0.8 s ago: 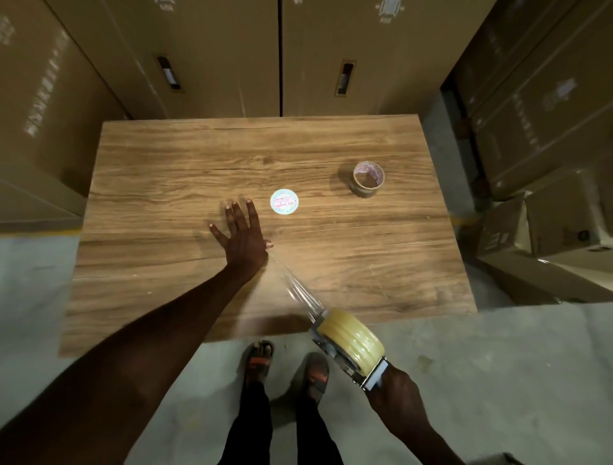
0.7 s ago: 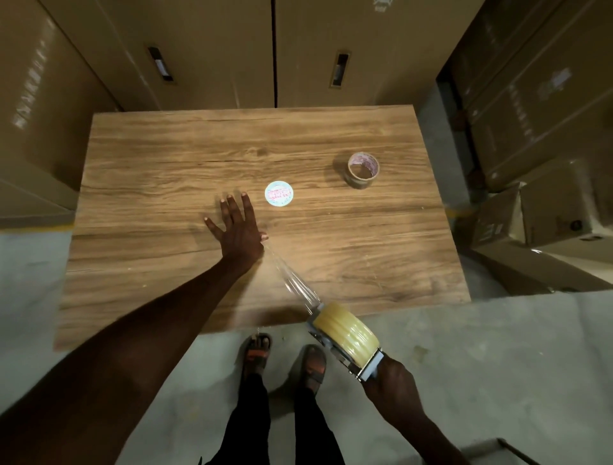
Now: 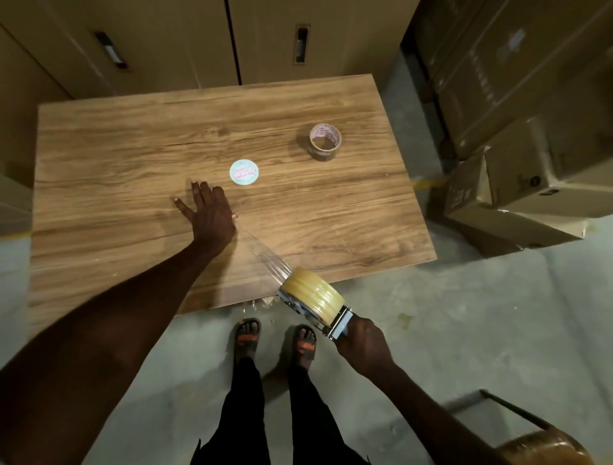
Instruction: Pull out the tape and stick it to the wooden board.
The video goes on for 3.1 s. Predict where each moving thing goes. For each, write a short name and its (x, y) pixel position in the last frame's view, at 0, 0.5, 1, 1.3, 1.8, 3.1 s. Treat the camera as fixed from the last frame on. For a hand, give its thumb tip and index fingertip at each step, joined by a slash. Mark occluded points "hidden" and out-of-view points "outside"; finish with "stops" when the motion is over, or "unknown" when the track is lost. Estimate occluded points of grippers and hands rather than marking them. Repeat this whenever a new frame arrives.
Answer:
tape dispenser gun with yellowish roll: (312, 301) (323, 307) (341, 301) (348, 313) (377, 294) (336, 224)
strip of clear tape: (265, 254) (269, 258) (275, 261) stops
left hand: (230, 225)/(214, 201) (228, 223)/(219, 210) (231, 224)/(211, 200) (231, 223)/(212, 201) (227, 225)/(216, 212) (228, 218)/(228, 221)
right hand: (341, 337)/(343, 332) (350, 343)/(352, 340) (338, 346)/(350, 362) (336, 353)/(346, 366) (353, 336)/(352, 345) (317, 257)/(318, 267)

